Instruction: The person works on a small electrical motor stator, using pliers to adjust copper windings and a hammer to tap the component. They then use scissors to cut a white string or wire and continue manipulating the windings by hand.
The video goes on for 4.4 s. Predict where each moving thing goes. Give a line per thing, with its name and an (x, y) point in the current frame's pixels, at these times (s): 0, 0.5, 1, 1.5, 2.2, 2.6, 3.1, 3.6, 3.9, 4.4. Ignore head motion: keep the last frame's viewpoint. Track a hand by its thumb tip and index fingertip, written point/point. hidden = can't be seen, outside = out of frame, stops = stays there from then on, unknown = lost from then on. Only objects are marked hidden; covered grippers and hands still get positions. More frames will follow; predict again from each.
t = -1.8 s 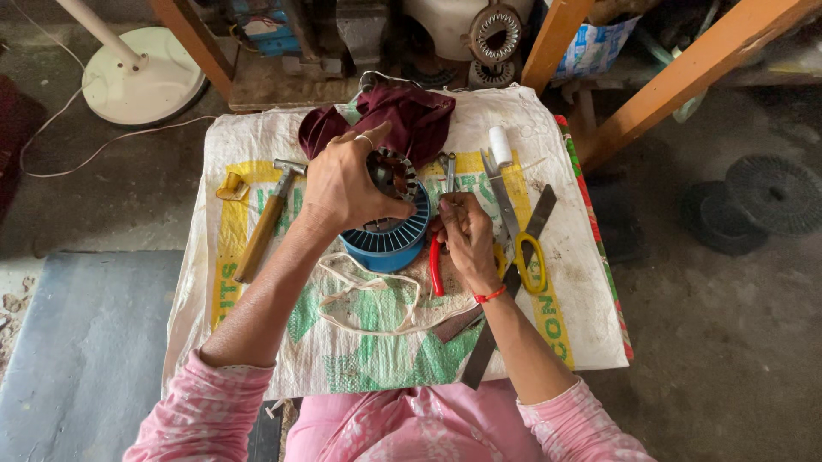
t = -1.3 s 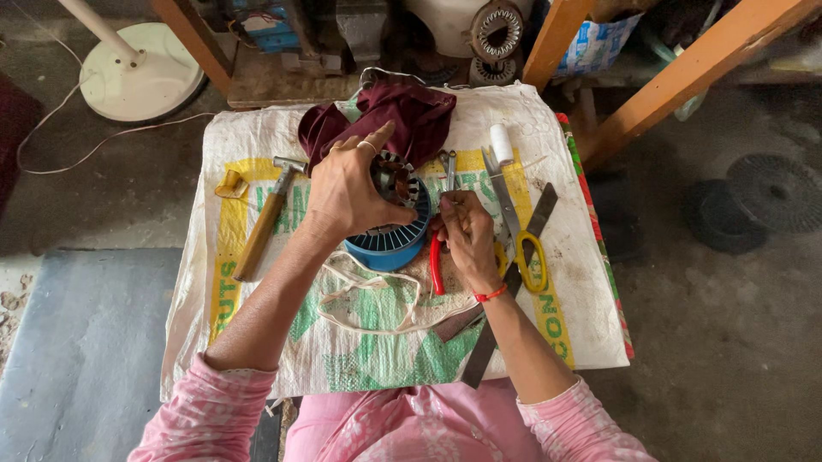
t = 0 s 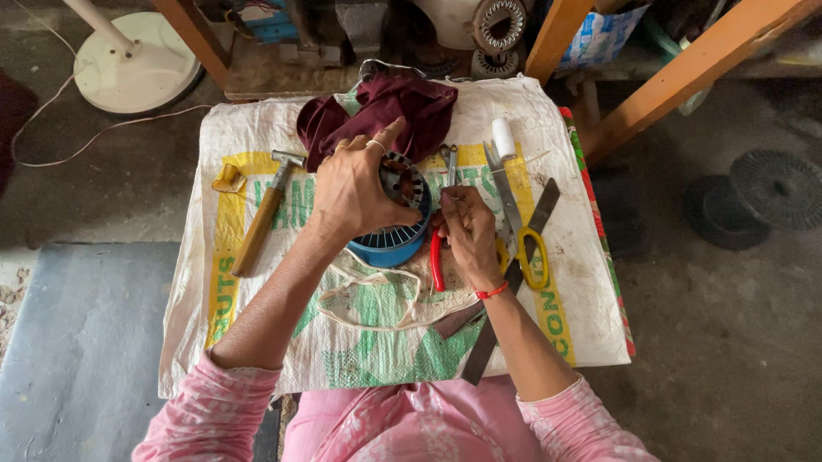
round motor stator with copper windings: (389, 187) (385, 186) (366, 187) stops
left hand: (409, 217)/(394, 115) (420, 221)/(371, 109) (302, 200)/(310, 188) (319, 208)/(328, 212) (315, 210)/(328, 228) (314, 210)/(327, 232) (316, 210)/(327, 232) (317, 208)/(327, 232) (316, 210)/(330, 227) (319, 209)/(332, 227)
right hand: (446, 197)/(441, 199) (449, 196)/(443, 199) (438, 199)/(434, 187) (407, 204)/(408, 193) (413, 187)/(421, 176) (412, 184)/(423, 179) (416, 194)/(421, 183) (411, 183)/(419, 174) (405, 198)/(412, 180) (410, 205)/(413, 177)

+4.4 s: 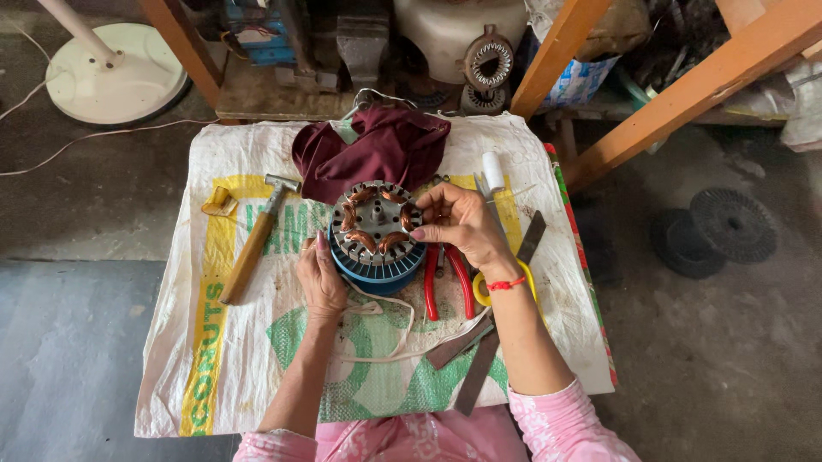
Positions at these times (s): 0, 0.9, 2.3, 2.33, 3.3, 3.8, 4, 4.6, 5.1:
right hand: (417, 237)/(420, 210) (408, 234)/(405, 201) (385, 196)/(381, 179) (384, 197)/(380, 180) (391, 182)/(380, 176) (393, 192)/(401, 192) (401, 191)/(408, 193) (404, 195)/(380, 183) (401, 196)/(389, 191)

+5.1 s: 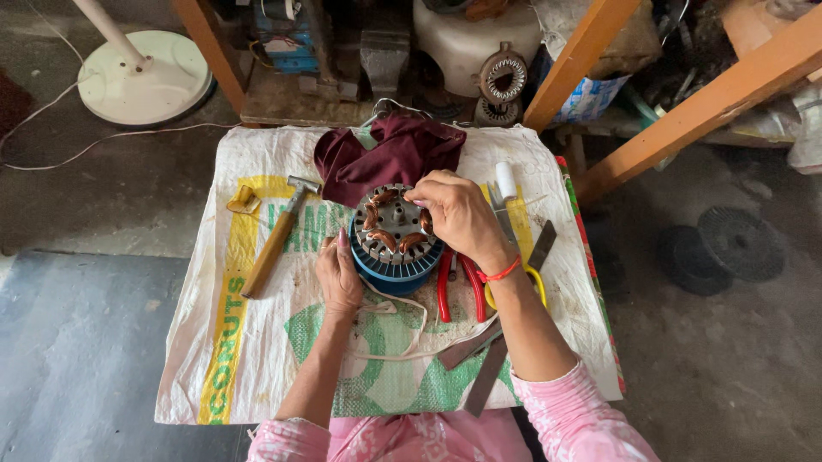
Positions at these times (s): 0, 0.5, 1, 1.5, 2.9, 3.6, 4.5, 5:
left hand: (341, 236)/(348, 255) (341, 235)/(347, 252) (341, 234)/(349, 253) (340, 235)/(348, 255) (340, 236)/(348, 251) (339, 234)/(347, 252) (388, 190)/(383, 179) (385, 203)/(383, 187)

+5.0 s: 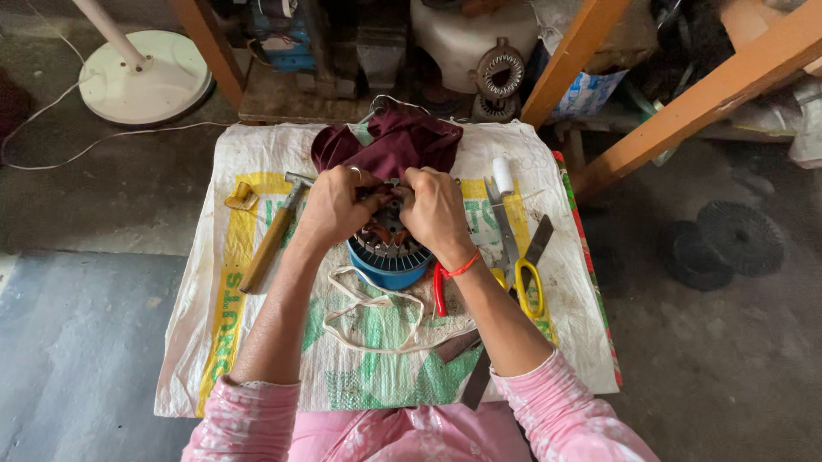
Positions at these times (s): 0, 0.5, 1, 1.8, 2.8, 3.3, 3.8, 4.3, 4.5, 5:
left hand: (379, 199)/(377, 183) (380, 199)/(379, 185) (372, 206)/(370, 198) (375, 247)/(377, 217) (383, 239)/(377, 221) (318, 240)/(326, 227) (345, 225)/(364, 226) (355, 243)/(361, 231) (366, 256)/(365, 246) (395, 266)/(396, 264)
right hand: (406, 190)/(405, 185) (415, 181)/(410, 179) (418, 182)/(410, 182) (401, 245)/(393, 225) (403, 236)/(394, 226) (457, 209)/(450, 199) (454, 232)/(450, 224) (463, 231)/(458, 221) stops

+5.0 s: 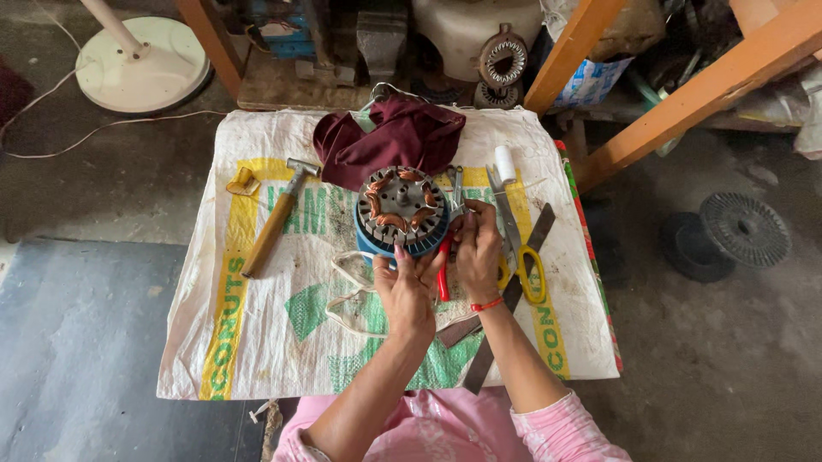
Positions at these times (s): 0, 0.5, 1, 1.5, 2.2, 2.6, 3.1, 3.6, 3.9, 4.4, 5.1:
white cord: (362, 294) (387, 292) stops
left hand: (400, 248)/(401, 247) (349, 253)/(354, 247) (341, 216)/(342, 221) (348, 219)/(346, 233) (349, 219)/(346, 233) (349, 220)/(345, 234) (349, 221)/(347, 227) stops
right hand: (470, 213)/(464, 206) (390, 228)/(379, 205) (394, 227)/(375, 210) (384, 225)/(388, 204) (391, 220)/(386, 209) (393, 226)/(387, 208) (362, 215)/(365, 180) (362, 213)/(369, 193) (365, 216)/(382, 185) (360, 214)/(381, 208) (360, 212)/(384, 201)

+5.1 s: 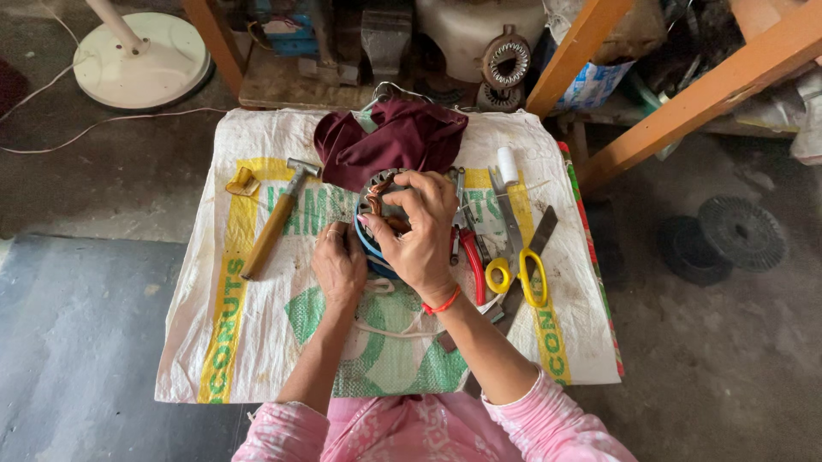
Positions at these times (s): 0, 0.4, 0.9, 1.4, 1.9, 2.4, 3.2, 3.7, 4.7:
white cord: (389, 295) (389, 295) (389, 295) (389, 295) (389, 295) (389, 295) (389, 295) (389, 295) (376, 284)
left hand: (351, 227)/(349, 229) (351, 228)/(348, 233) (352, 228)/(349, 232) (354, 228)/(351, 233) (354, 227)/(351, 232) (353, 227)/(351, 231) (348, 221)/(349, 226) (318, 258)/(316, 249) (403, 300)/(404, 283)
right hand: (362, 215)/(387, 204) (464, 181)/(464, 170) (462, 189)/(446, 167) (411, 186)/(415, 177) (401, 182)/(400, 164) (401, 185)/(407, 159) (505, 188)/(487, 192) (490, 215)/(481, 208) (515, 166)/(518, 169)

